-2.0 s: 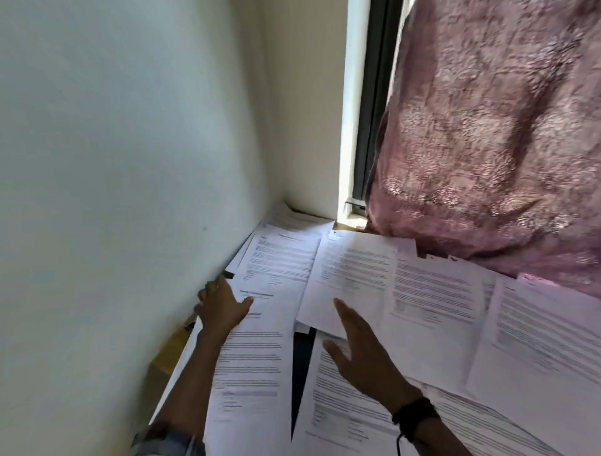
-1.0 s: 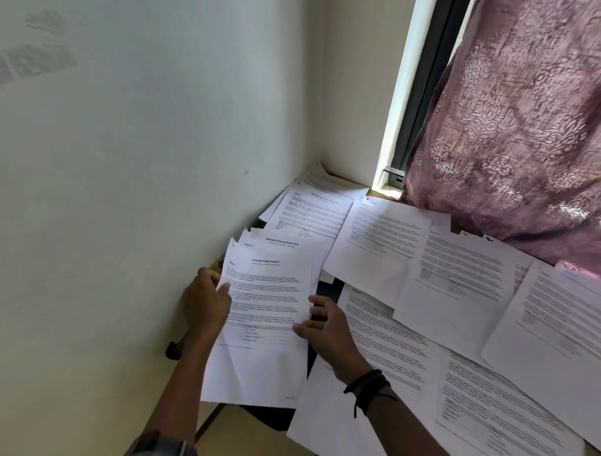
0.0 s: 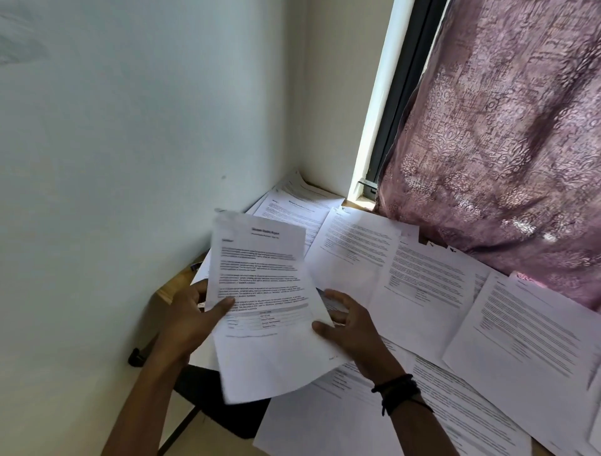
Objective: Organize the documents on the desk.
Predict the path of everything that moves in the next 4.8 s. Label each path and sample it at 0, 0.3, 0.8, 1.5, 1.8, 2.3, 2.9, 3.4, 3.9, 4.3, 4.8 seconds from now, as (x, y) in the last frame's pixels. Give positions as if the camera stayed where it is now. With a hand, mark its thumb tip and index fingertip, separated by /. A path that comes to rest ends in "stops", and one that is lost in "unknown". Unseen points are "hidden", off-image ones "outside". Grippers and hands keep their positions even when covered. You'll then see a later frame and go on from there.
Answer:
stack of printed pages with health report on top: (268, 306) (271, 304) (231, 302) (221, 290) (261, 303) (315, 295) (347, 298) (304, 308) (282, 312) (281, 317) (276, 319)
printed white sheet: (352, 254) (352, 254) (352, 254) (326, 249) (329, 249) hidden hidden hidden hidden hidden hidden
printed white sheet: (423, 294) (423, 294) (423, 294) (423, 294) (423, 294) (423, 294) (423, 294) (423, 294) (423, 294) (423, 294) (445, 284)
left hand: (238, 296)/(234, 278) (247, 302)/(241, 293) (201, 313)/(196, 303) (199, 306)/(197, 292) (228, 308)/(227, 295) (288, 305)/(278, 290) (307, 307)/(307, 293) (264, 291)/(259, 288) (252, 302)/(243, 295) (249, 308)/(241, 301) (246, 310)/(237, 303)
right hand: (313, 323)/(324, 290) (323, 318)/(336, 288) (348, 289)/(337, 294) (321, 310)/(328, 286) (329, 359)/(333, 312) (415, 342)/(393, 310) (378, 323)/(383, 302) (399, 332)/(387, 336) (397, 325)/(387, 331) (401, 321)/(392, 322) (417, 305)/(407, 306)

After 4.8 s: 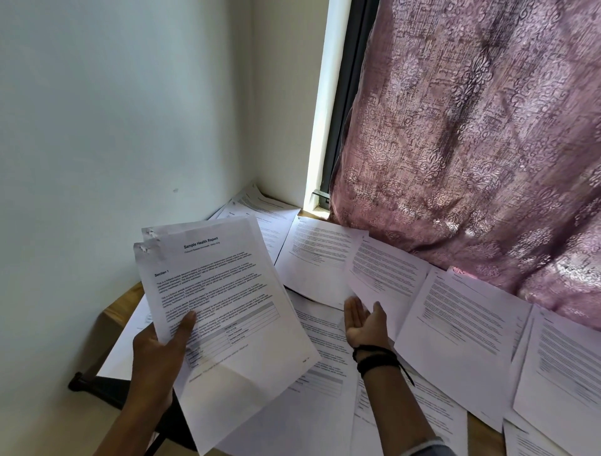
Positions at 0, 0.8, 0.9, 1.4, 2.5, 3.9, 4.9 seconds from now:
stack of printed pages with health report on top: (224, 322) (277, 336) (298, 344) (383, 365) (380, 362) (522, 407) (519, 393)
printed white sheet: (387, 280) (369, 293) (388, 296) hidden hidden hidden hidden
left hand: (194, 316)/(187, 311) (241, 326)/(237, 306) (260, 333)/(255, 315) (364, 374)/(343, 334) (353, 345)/(352, 336) (491, 388)/(482, 367) (500, 380)/(501, 358)
right hand: (365, 301)/(357, 304) (342, 388)/(346, 349) (354, 409)/(355, 361) (483, 377)/(449, 362) (448, 385)/(507, 385) outside/(570, 427) (586, 435)/(579, 423)

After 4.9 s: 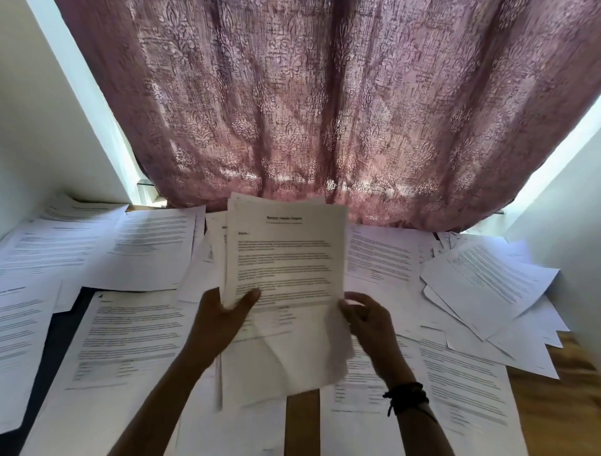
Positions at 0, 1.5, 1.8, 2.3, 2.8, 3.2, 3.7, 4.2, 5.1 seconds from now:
stack of printed pages with health report on top: (285, 296) (321, 335) (335, 295) (347, 305) (364, 299) (359, 301) (343, 310) (342, 332) (342, 343)
printed white sheet: (486, 284) (486, 284) (486, 284) (486, 284) (486, 284) (486, 284) (486, 284) (480, 280) (385, 278)
left hand: (257, 292)/(252, 275) (283, 319)/(280, 305) (298, 304)/(292, 282) (312, 309)/(305, 291) (320, 302)/(311, 279) (327, 300)/(324, 278) (318, 301)/(318, 285) (313, 321)/(309, 304) (303, 326)/(305, 314)
right hand: (340, 305)/(340, 298) (401, 354)/(389, 306) (380, 323)/(374, 301) (370, 335)/(377, 312) (391, 327)/(399, 308) (385, 321)/(394, 305) (449, 307)/(463, 308) (470, 322)/(498, 337) (427, 386)/(435, 354)

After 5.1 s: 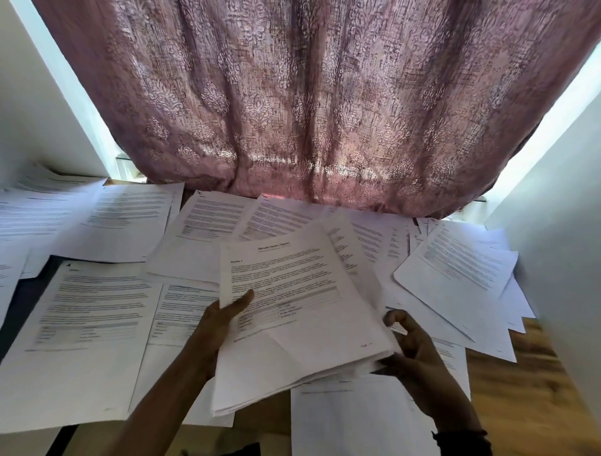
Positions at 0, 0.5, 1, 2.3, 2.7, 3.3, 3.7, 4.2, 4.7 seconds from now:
stack of printed pages with health report on top: (291, 315) (303, 278) (287, 280) (78, 347) (67, 340) (92, 329) (47, 315) (52, 313) (153, 270)
printed white sheet: (80, 334) (80, 334) (80, 334) (42, 345) (79, 361) (144, 390) hidden hidden hidden
printed white sheet: (186, 346) (186, 346) (186, 346) (186, 346) (186, 346) (186, 346) (203, 348) (207, 348) hidden
left hand: (254, 297)/(260, 286) (268, 287)/(263, 265) (254, 288)/(249, 270) (37, 341)/(48, 322) (2, 329)/(56, 315) (41, 316)/(66, 300) (32, 302)/(34, 285) (32, 293)/(42, 277) (83, 250)/(92, 232)
right hand: (370, 358)/(381, 328) (344, 306)/(339, 287) (312, 310)/(317, 291) (113, 375)/(120, 375) unknown

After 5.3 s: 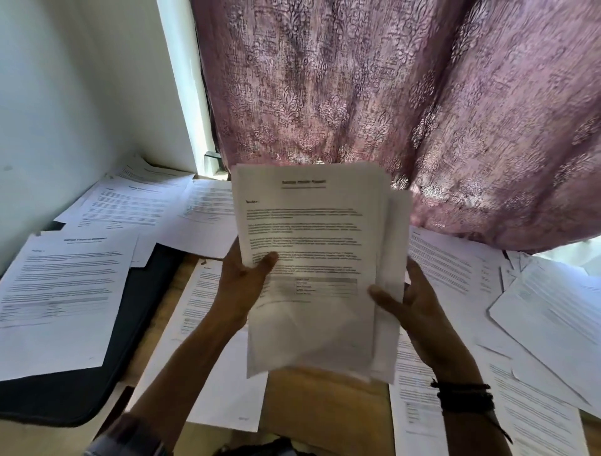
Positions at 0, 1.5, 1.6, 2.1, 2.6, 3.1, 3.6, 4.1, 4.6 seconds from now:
stack of printed pages with health report on top: (315, 268) (366, 353) (371, 362) (396, 371) (417, 342) (402, 319) (409, 314) (364, 316) (348, 302)
printed white sheet: (535, 414) (535, 414) outside outside (571, 346) hidden hidden hidden hidden
left hand: (276, 255)/(270, 233) (342, 330)/(341, 314) (346, 334)/(346, 319) (372, 341)/(371, 330) (380, 312)/(374, 299) (381, 304)/(363, 283) (367, 293)/(370, 279) (342, 290)/(337, 281) (322, 295)/(312, 285)
right hand: (372, 287)/(383, 254) (532, 442)/outside (538, 453)/outside outside (587, 352)/(598, 327) (486, 322)/(462, 317) (432, 340)/(438, 317) (445, 390)/(471, 373) (417, 347)/(400, 336)

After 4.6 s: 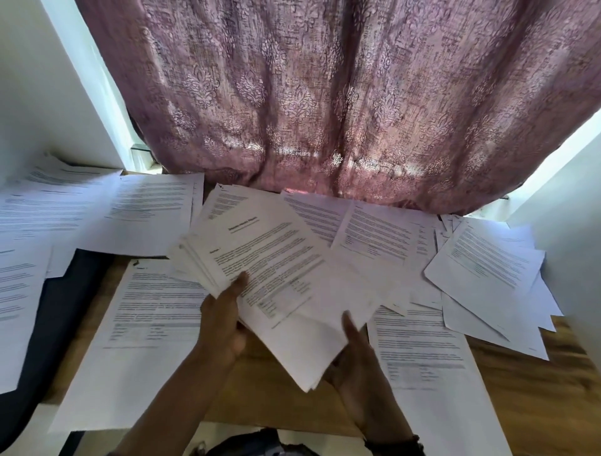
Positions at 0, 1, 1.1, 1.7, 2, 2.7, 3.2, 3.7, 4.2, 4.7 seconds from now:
stack of printed pages with health report on top: (277, 280) (306, 315) (306, 317) (303, 325) (300, 350) (310, 298) (308, 283) (290, 300) (286, 303) (289, 311)
left hand: (250, 277)/(243, 269) (243, 298)/(247, 283) (243, 298)/(246, 282) (246, 280)/(243, 257) (245, 301)/(242, 275) (254, 302)/(253, 291) (254, 298)/(255, 289) (239, 309)/(242, 301) (228, 341)/(219, 313) (223, 309)/(228, 303)
right hand: (340, 313)/(333, 306) (373, 322)/(374, 306) (372, 320)/(372, 305) (368, 316)/(368, 292) (358, 328)/(358, 308) (359, 314)/(364, 295) (350, 321)/(355, 309) (349, 302)/(352, 290) (350, 305)/(349, 298) (341, 321)/(338, 307)

